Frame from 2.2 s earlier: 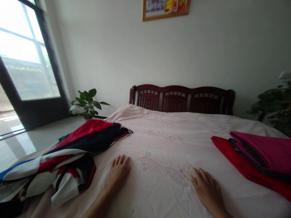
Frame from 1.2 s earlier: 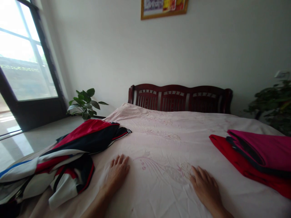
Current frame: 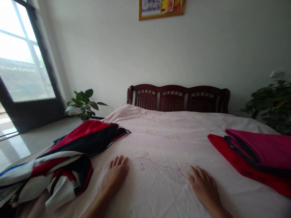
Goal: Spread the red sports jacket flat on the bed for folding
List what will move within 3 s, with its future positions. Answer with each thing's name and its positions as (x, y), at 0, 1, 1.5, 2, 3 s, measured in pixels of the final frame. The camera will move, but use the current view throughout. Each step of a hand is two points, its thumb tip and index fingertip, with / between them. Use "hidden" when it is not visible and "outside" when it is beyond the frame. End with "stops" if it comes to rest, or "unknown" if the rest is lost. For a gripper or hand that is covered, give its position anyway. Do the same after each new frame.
red, black and white sports jacket: (84, 141) (84, 141) (82, 141) (89, 137) (127, 157)
left hand: (127, 167)/(126, 158) (126, 167)/(128, 158) (68, 151)/(59, 148) (74, 133)/(75, 137) (140, 185)/(142, 176)
right hand: (192, 176)/(191, 167) (193, 177)/(191, 168) (192, 180)/(188, 173) (193, 179)/(189, 173) (192, 176)/(190, 168)

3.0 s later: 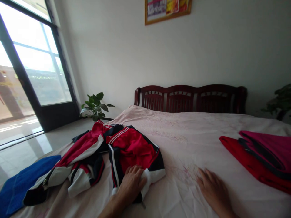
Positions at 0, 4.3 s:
red, black and white sports jacket: (134, 156) (174, 168)
left hand: (147, 182)/(149, 174) (151, 135)/(151, 133)

